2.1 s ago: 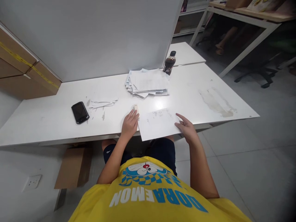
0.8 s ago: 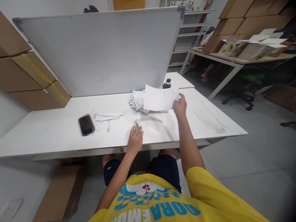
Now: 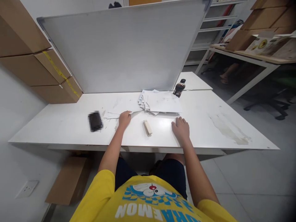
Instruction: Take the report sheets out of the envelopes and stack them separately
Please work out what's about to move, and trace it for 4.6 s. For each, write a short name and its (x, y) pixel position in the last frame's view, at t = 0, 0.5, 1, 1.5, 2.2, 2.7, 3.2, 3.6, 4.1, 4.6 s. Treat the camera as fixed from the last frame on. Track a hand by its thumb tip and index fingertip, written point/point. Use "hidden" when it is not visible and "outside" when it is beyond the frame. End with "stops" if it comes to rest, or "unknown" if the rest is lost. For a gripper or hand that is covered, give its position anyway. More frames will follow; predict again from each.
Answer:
white paper sheets: (124, 106) (132, 118) (147, 130) (152, 132) (152, 131) (159, 140) (168, 142) (169, 139) (175, 133) (163, 106)
left hand: (129, 116)/(132, 113) (126, 120)/(129, 117) (130, 120)/(130, 125) (144, 127)/(143, 120) (137, 127)/(136, 128) (130, 124)/(134, 126) (143, 130)/(144, 130) (148, 137)/(155, 134) (141, 138)/(153, 134) (141, 138)/(152, 135)
right hand: (173, 123)/(175, 119) (175, 123)/(174, 119) (172, 127)/(165, 124) (165, 132)/(165, 125) (167, 132)/(167, 130) (178, 139)/(177, 135) (188, 143)/(186, 140) (188, 143)/(186, 140) (194, 134)/(194, 133) (177, 109)/(177, 107)

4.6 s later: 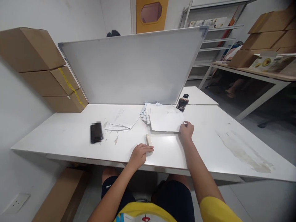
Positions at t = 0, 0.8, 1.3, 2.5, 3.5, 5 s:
white paper sheets: (166, 119) (167, 112) stops
white paper sheets: (123, 118) (123, 118) (126, 117) (124, 117) (138, 126) (157, 123)
left hand: (142, 153)/(154, 150) (146, 151)/(155, 150) (132, 126)/(131, 121) (131, 127)/(133, 122) (126, 120)/(127, 121) (137, 121)/(135, 123)
right hand: (182, 123)/(182, 120) (164, 127)/(163, 129) (170, 135)/(168, 136) (172, 136)/(168, 137) (173, 135)/(169, 137) (174, 133)/(170, 131)

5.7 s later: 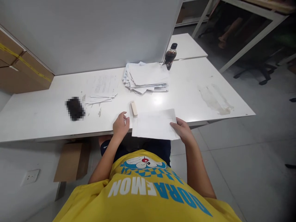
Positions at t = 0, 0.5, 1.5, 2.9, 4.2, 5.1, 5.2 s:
white paper sheets: (155, 125) (155, 122) (147, 79) stops
white paper sheets: (102, 86) (102, 86) (102, 86) (105, 97) (104, 93) (99, 105) (99, 104)
left hand: (127, 118)/(126, 113) (135, 117)/(138, 115) (139, 121)/(137, 110) (112, 107)/(113, 100) (109, 100)/(112, 97) (86, 110)/(85, 108) (85, 110)/(86, 108)
right hand: (171, 123)/(167, 119) (169, 117)/(164, 114) (161, 81)/(164, 77) (152, 97)/(150, 98) (152, 94)/(150, 97) (152, 94)/(148, 94) (141, 94)/(140, 92)

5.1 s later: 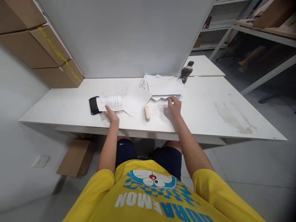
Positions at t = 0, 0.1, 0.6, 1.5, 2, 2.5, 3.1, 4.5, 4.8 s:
white paper sheets: (117, 103) (117, 102) (112, 103) (118, 121) (108, 124) (93, 128) (120, 118) (166, 127) (166, 127)
white paper sheets: (138, 97) (138, 96) (135, 98) (124, 99) (127, 109) (123, 102) (120, 93) stops
left hand: (105, 105)/(104, 104) (104, 105)/(105, 105) (103, 108)/(104, 106) (110, 121)/(109, 118) (104, 127)/(106, 125) (84, 134)/(88, 133) (99, 118)/(101, 126) (148, 125)/(150, 114) (149, 126)/(148, 114)
right hand: (167, 100)/(163, 100) (156, 99)/(155, 97) (144, 93)/(143, 91) (128, 111)/(121, 110) (119, 131)/(117, 124) (120, 116)/(124, 111) (141, 106)/(125, 113) (181, 130)/(182, 123) (181, 129)/(181, 122)

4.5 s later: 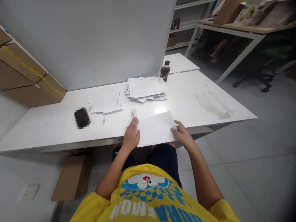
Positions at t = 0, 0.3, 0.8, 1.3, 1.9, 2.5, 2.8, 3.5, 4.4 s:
white paper sheets: (156, 129) (156, 128) (156, 124) (153, 86) (145, 88) stops
white paper sheets: (107, 102) (107, 102) (107, 102) (107, 102) (107, 102) (89, 97) (110, 101) (115, 103) (118, 105)
left hand: (139, 130)/(138, 119) (140, 130)/(137, 119) (138, 130)/(138, 121) (141, 130)/(139, 120) (123, 117)/(122, 106) (88, 108)/(88, 108) (100, 108)/(96, 107) (107, 111)/(104, 108) (110, 114)/(107, 111)
right hand: (171, 128)/(170, 121) (170, 127)/(169, 120) (169, 124)/(167, 117) (167, 89)/(168, 83) (170, 102)/(169, 101) (167, 104)/(166, 103) stops

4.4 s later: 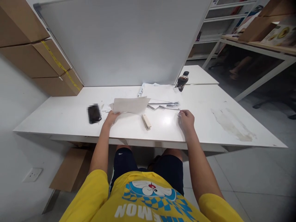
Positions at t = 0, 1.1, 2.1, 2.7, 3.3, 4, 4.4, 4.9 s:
white paper sheets: (130, 105) (133, 105) (174, 145) (174, 138) (177, 138) (172, 133) (171, 130) (192, 91)
left hand: (122, 113)/(119, 110) (118, 111)/(117, 110) (158, 151)/(159, 155) (154, 137)/(153, 146) (152, 132)/(151, 141) (154, 133)/(154, 122) (155, 135)/(154, 124) (142, 120)/(142, 110)
right hand: (182, 113)/(180, 112) (145, 103)/(143, 103) (190, 137)/(184, 134) (207, 140)/(188, 133) (167, 153)/(166, 149) (168, 138)/(169, 139) (167, 136)/(166, 135) (180, 103)/(181, 102)

